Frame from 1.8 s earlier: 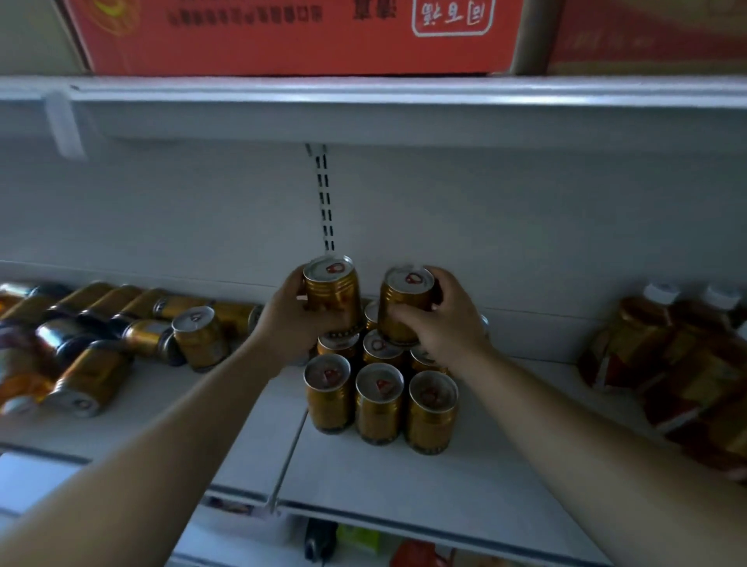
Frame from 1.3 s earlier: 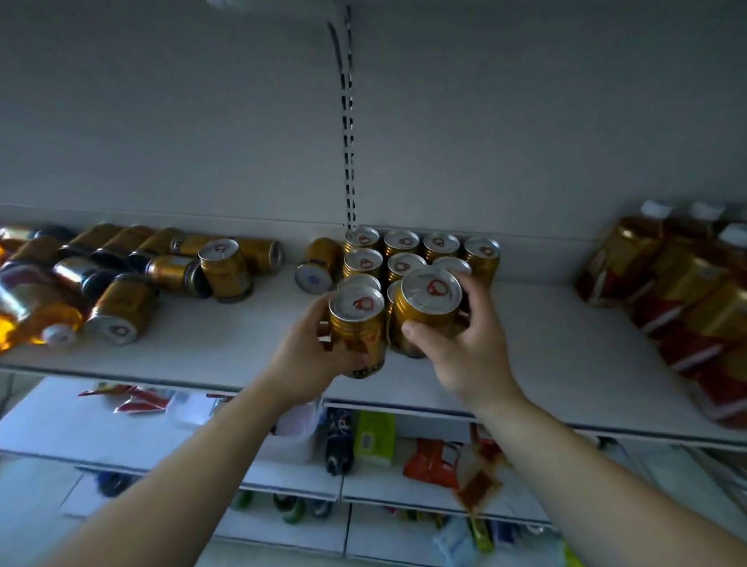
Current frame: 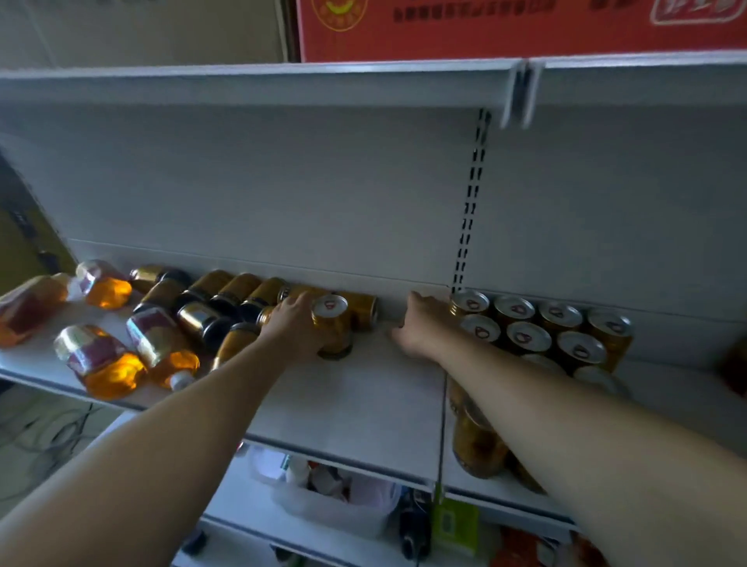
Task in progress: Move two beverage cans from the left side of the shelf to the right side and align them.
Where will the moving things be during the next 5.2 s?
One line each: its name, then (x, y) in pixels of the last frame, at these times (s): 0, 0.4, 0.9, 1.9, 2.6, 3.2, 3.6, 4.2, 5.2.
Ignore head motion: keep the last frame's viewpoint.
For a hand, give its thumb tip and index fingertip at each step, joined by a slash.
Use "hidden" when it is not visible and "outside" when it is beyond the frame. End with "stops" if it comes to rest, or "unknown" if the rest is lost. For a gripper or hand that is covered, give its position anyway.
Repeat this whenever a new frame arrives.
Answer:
gold beverage can: (331, 325) (334, 329) (399, 318) (610, 463) (605, 463) stops
gold beverage can: (412, 330) (389, 330) (512, 309) (708, 462) (616, 371) (624, 367) stops
gold beverage can: (233, 346) (233, 346) (233, 346) (233, 346) (233, 346) (233, 346) (233, 346) (238, 355) (264, 310)
gold beverage can: (267, 317) (267, 317) (267, 317) (267, 317) (267, 317) (267, 317) (267, 317) (284, 322) (347, 327)
left hand: (340, 326)/(320, 292) (335, 330)/(328, 291) (404, 328)/(384, 276) (644, 475)/(607, 394) (630, 478)/(617, 390) (546, 401)/(524, 343) (246, 428)/(231, 372) (224, 352)/(217, 327) (272, 344)/(262, 279)
right hand: (387, 324)/(414, 296) (387, 337)/(399, 309) (478, 338)/(531, 261) (672, 485)/(722, 424) (599, 392)/(624, 350) (565, 331)/(584, 288) (323, 340)/(357, 296) (274, 340)/(288, 306) (314, 342)/(354, 288)

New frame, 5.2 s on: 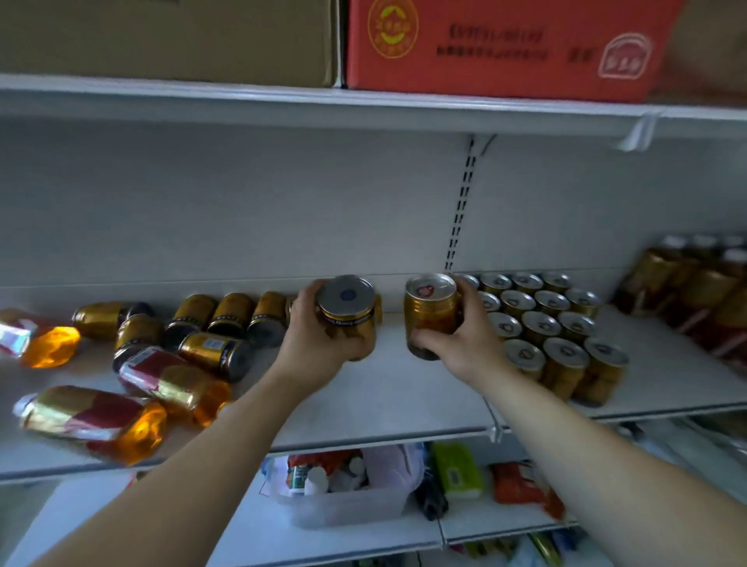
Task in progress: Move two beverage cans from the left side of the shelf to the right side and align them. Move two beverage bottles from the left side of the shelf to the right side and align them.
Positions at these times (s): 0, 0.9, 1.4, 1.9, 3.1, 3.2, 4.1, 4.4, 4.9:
gold beverage can: (347, 316) (467, 279) (464, 262) (467, 259) stops
gold beverage can: (431, 314) (530, 262) (517, 257) (506, 256) stops
amber tea bottle with white cap: (91, 422) (91, 422) (91, 422) (91, 422) (91, 422) (91, 422) (91, 422) (105, 416) (122, 415)
amber tea bottle with white cap: (175, 383) (175, 383) (175, 383) (175, 383) (175, 383) (175, 383) (175, 383) (185, 383) (189, 375)
left hand: (370, 344)/(339, 287) (485, 278)/(439, 258) (477, 275)/(446, 235) (478, 275)/(451, 250) (507, 307)/(498, 304) (516, 324)/(513, 315) (288, 394)/(261, 346) (148, 455)/(126, 389) (122, 380)/(47, 380)
right hand: (408, 333)/(436, 279) (515, 274)/(528, 239) (505, 268)/(514, 239) (496, 269)/(506, 239) (507, 300)/(512, 277) (509, 309)/(518, 277) (326, 330)/(347, 307) (210, 406)/(244, 359) (198, 399)/(215, 362)

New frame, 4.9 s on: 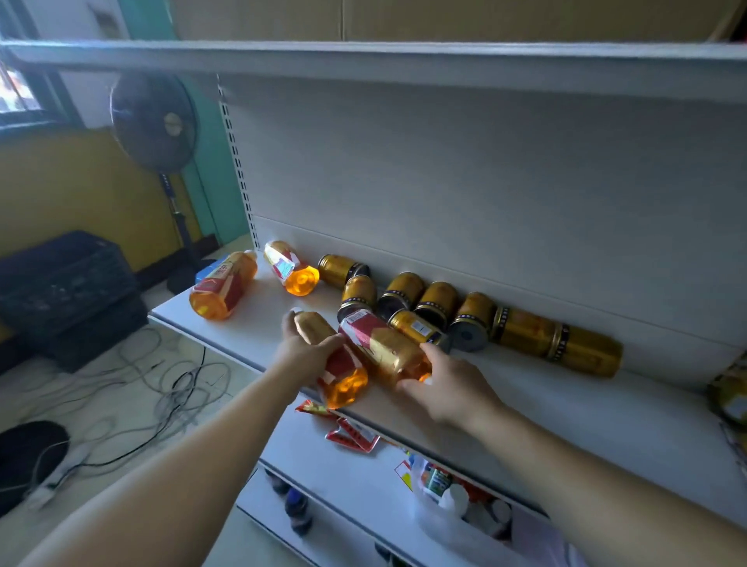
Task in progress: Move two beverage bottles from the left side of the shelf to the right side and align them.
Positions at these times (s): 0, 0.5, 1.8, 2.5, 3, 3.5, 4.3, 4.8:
amber tea bottle with white cap: (329, 357) (325, 332) hidden outside outside outside stops
amber tea bottle with white cap: (388, 348) (442, 366) hidden outside outside outside outside outside
left hand: (343, 333)/(297, 310) (349, 359)/(321, 292) unknown
right hand: (397, 379)/(416, 348) (439, 319)/(467, 282) unknown

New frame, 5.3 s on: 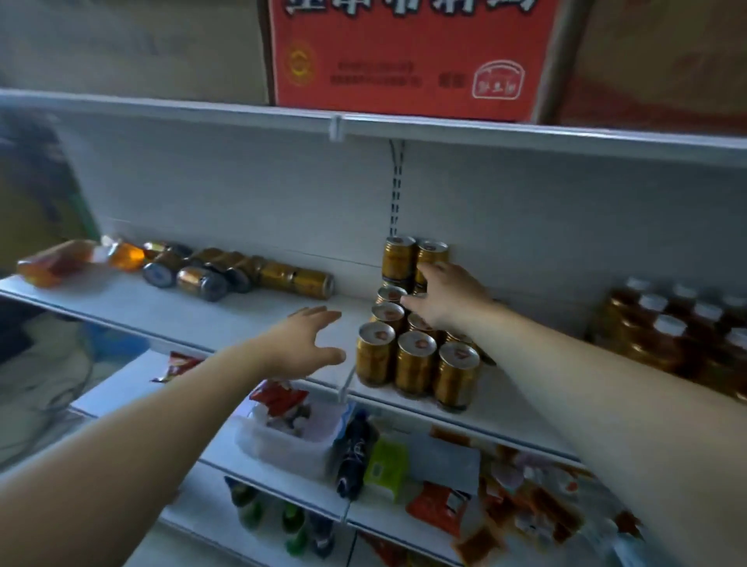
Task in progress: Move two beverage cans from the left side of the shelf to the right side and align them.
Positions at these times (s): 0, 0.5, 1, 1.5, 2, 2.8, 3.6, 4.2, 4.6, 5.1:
gold beverage can: (163, 265) (163, 265) (163, 265) (161, 260) (147, 288) (310, 318) (415, 287) (455, 316) (476, 329) (526, 377)
gold beverage can: (202, 282) (202, 282) (190, 276) (198, 296) (211, 288) (394, 359) (507, 322) (513, 364) (504, 353) (506, 341)
left hand: (347, 349)/(341, 305) (146, 315)/(149, 286) (136, 281)/(130, 263) (170, 275)/(169, 259) (149, 281)/(160, 269) (327, 335)/(324, 288) (425, 307)/(417, 265) (470, 339)/(441, 290) (488, 355)/(464, 292) (528, 398)/(516, 330)
right hand: (397, 297)/(419, 269) (208, 269)/(237, 250) (175, 283)/(201, 267) (189, 302)/(209, 279) (188, 293)/(217, 284) (362, 351)/(424, 329) (485, 326)/(524, 305) (493, 380)/(516, 348) (481, 371)/(501, 336) (531, 420)/(542, 377)

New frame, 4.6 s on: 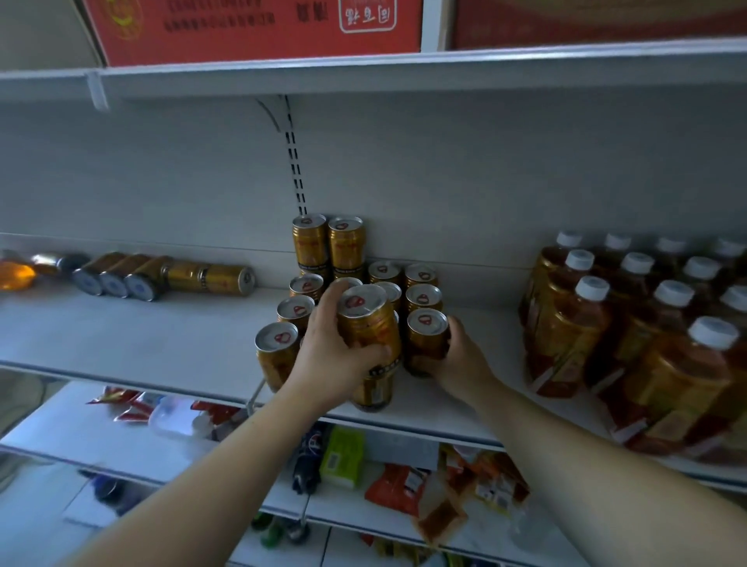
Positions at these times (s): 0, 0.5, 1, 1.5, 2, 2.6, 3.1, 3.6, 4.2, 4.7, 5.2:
gold beverage can: (369, 327) (437, 371) (421, 375) stops
gold beverage can: (187, 277) (187, 277) (187, 277) (187, 277) (187, 277) (187, 277) (187, 277) (189, 274) (185, 279) (163, 312) (87, 280)
gold beverage can: (230, 279) (230, 279) (230, 279) (230, 279) (230, 279) (230, 279) (230, 279) (220, 293) (226, 293) (207, 304) (142, 308)
left hand: (391, 354)/(358, 282) (445, 393)/(430, 316) (414, 391)/(417, 320) (328, 344)/(296, 315) (285, 321)/(265, 285) outside/(4, 312) (63, 308)/(66, 278) (168, 282)/(179, 248) (171, 282)/(176, 259) (144, 327)/(148, 307) (71, 313)/(89, 271)
right hand: (405, 362)/(426, 319) (464, 407)/(478, 356) (409, 407)/(428, 347) (405, 408)/(421, 338) (335, 310)/(366, 260) (53, 287)/(105, 252) (148, 277)/(178, 255) (204, 306)/(224, 275) (205, 294)/(245, 257) (185, 309)/(224, 276) (128, 310)/(158, 280)

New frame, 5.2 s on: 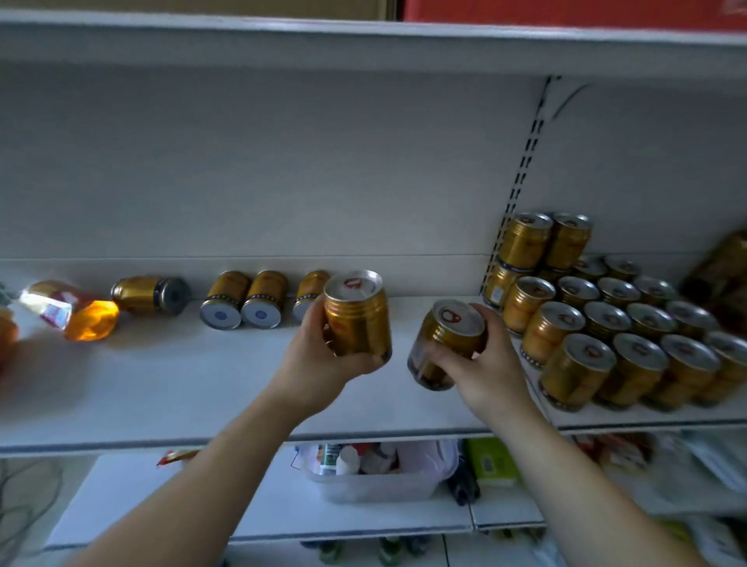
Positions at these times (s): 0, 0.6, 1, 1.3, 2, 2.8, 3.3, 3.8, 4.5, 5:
gold beverage can: (357, 317) (573, 310) (647, 288) (621, 267) (604, 242) stops
gold beverage can: (446, 344) outside outside (734, 270) (670, 240) (664, 239) (664, 239) hidden hidden hidden
gold beverage can: (265, 298) (265, 298) (265, 298) (265, 298) (265, 298) (265, 298) (265, 298) (265, 298) (274, 308) (261, 335)
gold beverage can: (312, 293) (312, 293) (312, 293) (312, 293) (312, 293) (312, 293) (312, 293) (312, 299) (335, 317) (349, 336)
left hand: (382, 363)/(356, 305) (608, 354)/(568, 280) (701, 311)/(639, 253) (661, 287)/(612, 229) (624, 259)/(596, 212) (626, 238)/(587, 206) (429, 362)/(380, 317) (284, 357)/(244, 321) (292, 324)/(274, 295) (256, 333)/(249, 299)
right hand: (423, 348)/(455, 307) (732, 350)/outside outside (705, 267)/(720, 239) (643, 244)/(651, 223) (647, 219)/(644, 184) (455, 280)/(441, 238) (307, 298)/(321, 273) (327, 311)/(348, 294) (317, 358)/(337, 325)

